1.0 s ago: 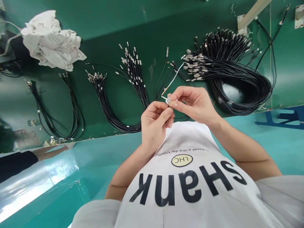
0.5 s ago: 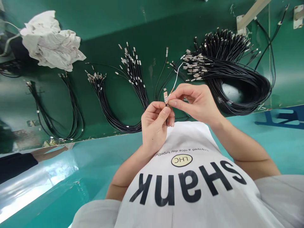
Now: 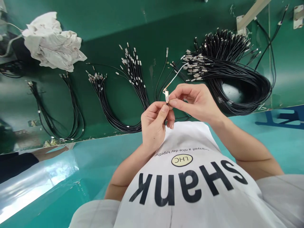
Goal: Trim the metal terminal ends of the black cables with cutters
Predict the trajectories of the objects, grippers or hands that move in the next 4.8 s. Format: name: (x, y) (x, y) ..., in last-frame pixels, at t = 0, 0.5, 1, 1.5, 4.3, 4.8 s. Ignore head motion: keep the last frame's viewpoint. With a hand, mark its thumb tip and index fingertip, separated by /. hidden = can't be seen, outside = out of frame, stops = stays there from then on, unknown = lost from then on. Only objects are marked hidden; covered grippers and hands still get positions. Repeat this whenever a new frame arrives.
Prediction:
black cable with metal plugs: (167, 103) (170, 103) (171, 106) (178, 107) (203, 136) (193, 99)
bent white wire lead: (174, 77) (175, 78) (177, 77) (175, 76) (184, 25) (184, 25)
left hand: (168, 105)/(171, 110) (171, 105)/(173, 109) (174, 107)/(173, 111) (180, 113)/(177, 113) (152, 95)/(163, 96) (166, 100)/(176, 100)
right hand: (170, 104)/(171, 104) (173, 103)/(174, 105) (176, 106)/(174, 109) (183, 99)/(182, 99) unknown

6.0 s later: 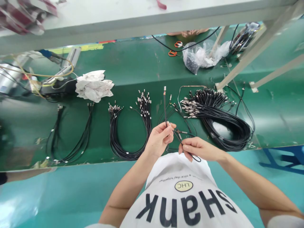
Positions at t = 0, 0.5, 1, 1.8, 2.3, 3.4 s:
black cable with metal plugs: (180, 141) (179, 142) (198, 121) (188, 121) (202, 136) (190, 131)
left hand: (173, 126)/(174, 128) (172, 130)/(175, 131) (173, 130)/(174, 132) (176, 134)/(181, 138) (170, 131)/(170, 132) (174, 125)/(178, 127)
right hand: (183, 148)/(180, 155) (183, 147)/(181, 156) (195, 133)/(192, 132) (197, 110)/(193, 110) (207, 97)/(205, 97) (185, 120)/(181, 118)

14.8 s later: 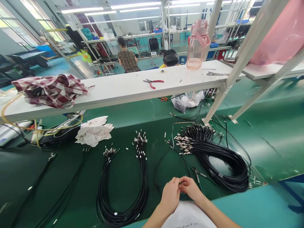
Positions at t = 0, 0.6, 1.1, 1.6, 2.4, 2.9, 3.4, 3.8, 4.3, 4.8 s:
looped black cables with metal ends: (156, 174) (156, 174) (156, 174) (156, 174) (156, 174) (156, 174) (156, 174) (156, 174) (156, 174) (177, 199)
left hand: (177, 190)/(182, 186) (176, 188)/(179, 186) (177, 184)/(180, 184) (181, 182)/(183, 183) (183, 180)/(183, 177) (176, 176)/(174, 181) (175, 174)/(173, 178) (176, 176)/(174, 180) (177, 189)/(174, 187) (167, 207)/(165, 204)
right hand: (177, 184)/(177, 183) (176, 181)/(175, 182) (184, 169)/(183, 168) (189, 164)/(187, 164) (187, 170)/(184, 170) (214, 132)/(212, 132) (211, 120)/(212, 119) (213, 125)/(213, 124) (196, 163)/(196, 158) (177, 170)/(177, 167)

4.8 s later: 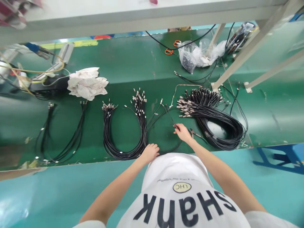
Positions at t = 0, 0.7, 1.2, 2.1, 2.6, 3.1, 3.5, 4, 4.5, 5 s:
green-handled cutters: (195, 135) (195, 135) (195, 135) (194, 138) (194, 142) (195, 137) (190, 142) (191, 146) (191, 148) (190, 149)
looped black cables with metal ends: (170, 149) (171, 130) (172, 134) (175, 138) (176, 139) (176, 139) (175, 135) (177, 136) stops
left hand: (161, 154)/(160, 151) (159, 119)/(161, 118) (158, 124)/(164, 122) (156, 126)/(157, 120) (158, 128)/(161, 124) (166, 133)/(170, 132) (167, 138)/(171, 136) (168, 141)/(174, 139) stops
right hand: (174, 129)/(174, 126) (174, 138)/(172, 136) (175, 137)/(171, 135) (192, 147)/(198, 136) (199, 144)/(191, 140) (196, 150)/(187, 136) (201, 148)/(188, 133) (201, 152)/(188, 140) unknown

